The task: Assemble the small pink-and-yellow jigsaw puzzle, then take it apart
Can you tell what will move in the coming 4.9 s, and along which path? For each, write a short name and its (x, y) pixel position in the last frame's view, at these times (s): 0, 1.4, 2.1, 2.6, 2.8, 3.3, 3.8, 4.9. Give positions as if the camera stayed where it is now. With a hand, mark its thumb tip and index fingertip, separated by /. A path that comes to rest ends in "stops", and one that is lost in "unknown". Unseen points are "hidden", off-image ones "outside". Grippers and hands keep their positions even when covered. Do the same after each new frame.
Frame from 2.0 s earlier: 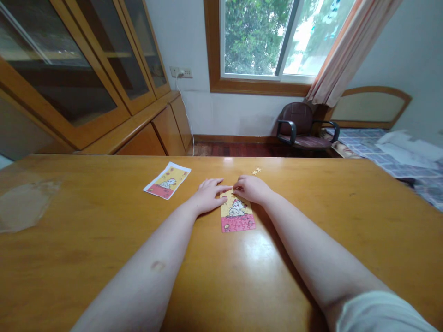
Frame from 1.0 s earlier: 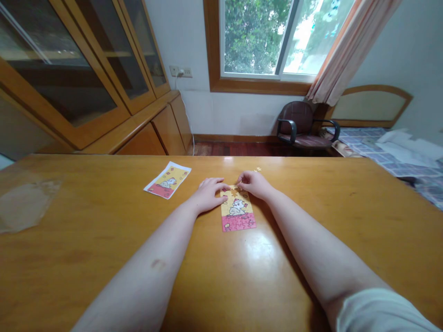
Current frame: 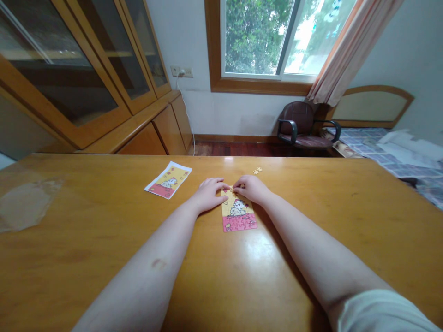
small yellow puzzle piece: (255, 172) (255, 172) (255, 172) (255, 173) (251, 174) (244, 179) (245, 176) (230, 189)
right hand: (234, 189)/(233, 190) (238, 185)/(237, 191) (262, 171)/(259, 169) (256, 174)/(256, 168) (251, 176)/(249, 175) (244, 180)/(244, 180) (246, 176)/(244, 177) (240, 195)/(233, 191)

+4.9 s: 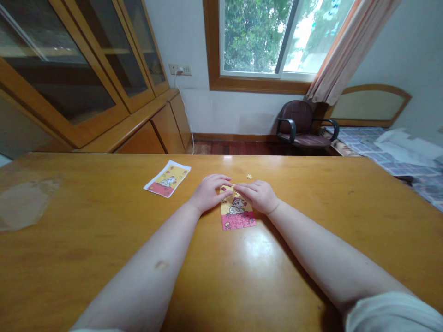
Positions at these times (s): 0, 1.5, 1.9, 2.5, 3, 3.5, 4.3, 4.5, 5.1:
left hand: (232, 192)/(233, 187) (231, 203)/(230, 187) (231, 203)/(230, 187) unknown
right hand: (239, 194)/(232, 190) (242, 190)/(242, 188) (243, 190)/(240, 189) (242, 192)/(238, 191) (241, 190)/(238, 189) (240, 194)/(235, 192) (250, 179)/(246, 180) (251, 179)/(247, 181) (250, 183)/(250, 182)

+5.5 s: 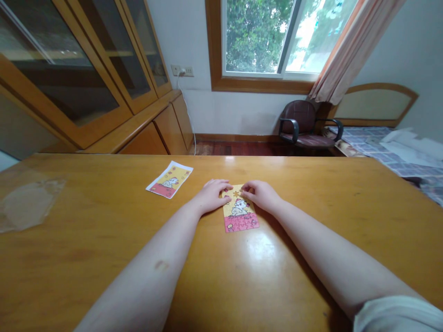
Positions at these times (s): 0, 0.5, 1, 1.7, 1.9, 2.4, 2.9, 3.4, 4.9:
pink-and-yellow jigsaw puzzle: (239, 207) (239, 207) (239, 207) (239, 207) (239, 207) (239, 207) (239, 207) (239, 208) (234, 194)
right hand: (242, 193)/(242, 191) (245, 197)/(245, 204) (239, 202)/(235, 202) (238, 200)/(236, 196) (238, 199)/(236, 195) (238, 201)/(235, 195) (238, 201)/(236, 198) (236, 205)/(234, 197) (233, 202)/(239, 180)

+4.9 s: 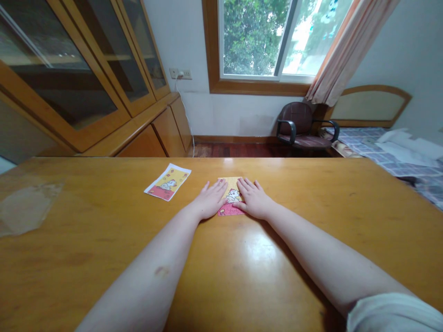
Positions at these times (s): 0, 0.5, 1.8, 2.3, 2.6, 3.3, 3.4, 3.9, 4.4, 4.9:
pink-and-yellow jigsaw puzzle: (232, 196) (232, 196) (232, 195) (232, 195) (232, 195) (231, 197) (231, 198) (229, 205) (228, 203) (231, 201)
left hand: (228, 198)/(228, 184) (233, 203)/(229, 183) (215, 194)/(211, 180) (215, 194)/(211, 181) (216, 188)/(210, 182) (224, 190)/(218, 178) (224, 191)/(218, 178) (221, 190)/(217, 181) (223, 189)/(222, 182) (223, 186)/(220, 178)
right hand: (231, 204)/(237, 182) (231, 205)/(236, 181) (245, 197)/(252, 180) (245, 198)/(252, 181) (249, 186)/(250, 181) (234, 190)/(240, 177) (234, 191)/(240, 177) (238, 186)/(237, 182) (239, 183)/(237, 182) (239, 180)/(237, 179)

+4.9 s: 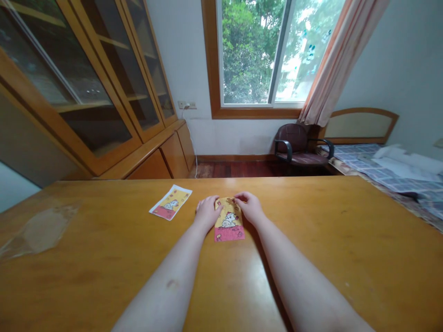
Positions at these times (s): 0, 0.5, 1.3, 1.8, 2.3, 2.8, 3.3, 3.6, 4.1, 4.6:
left hand: (221, 205)/(219, 197) (223, 204)/(222, 195) (225, 204)/(226, 203) (228, 204)/(229, 204) (228, 204)/(229, 203) (226, 203)/(227, 202) stops
right hand: (235, 199)/(234, 198) (234, 200)/(234, 199) (233, 201)/(232, 200) (230, 204)/(231, 202) (229, 206)/(228, 202) (229, 204)/(228, 203) (230, 203)/(232, 202) (231, 202)/(230, 201) stops

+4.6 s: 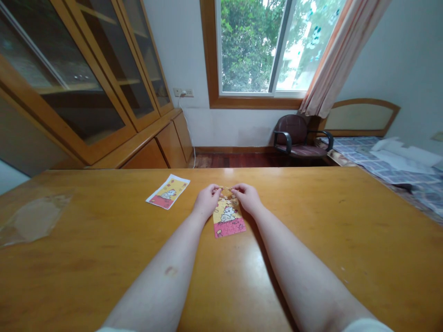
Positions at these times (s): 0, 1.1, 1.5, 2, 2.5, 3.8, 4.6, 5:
left hand: (220, 191)/(222, 191) (214, 196)/(217, 197) (224, 200)/(223, 198) (225, 198)/(227, 196) (214, 192)/(222, 188) (227, 198)/(230, 199) (226, 193)/(229, 191) (221, 195)/(223, 193)
right hand: (232, 191)/(230, 191) (230, 204)/(233, 200) (234, 196)/(233, 197) (228, 202)/(228, 198) (228, 202)/(228, 201) (228, 200)/(228, 196) (233, 192)/(233, 190) (234, 194)/(232, 193)

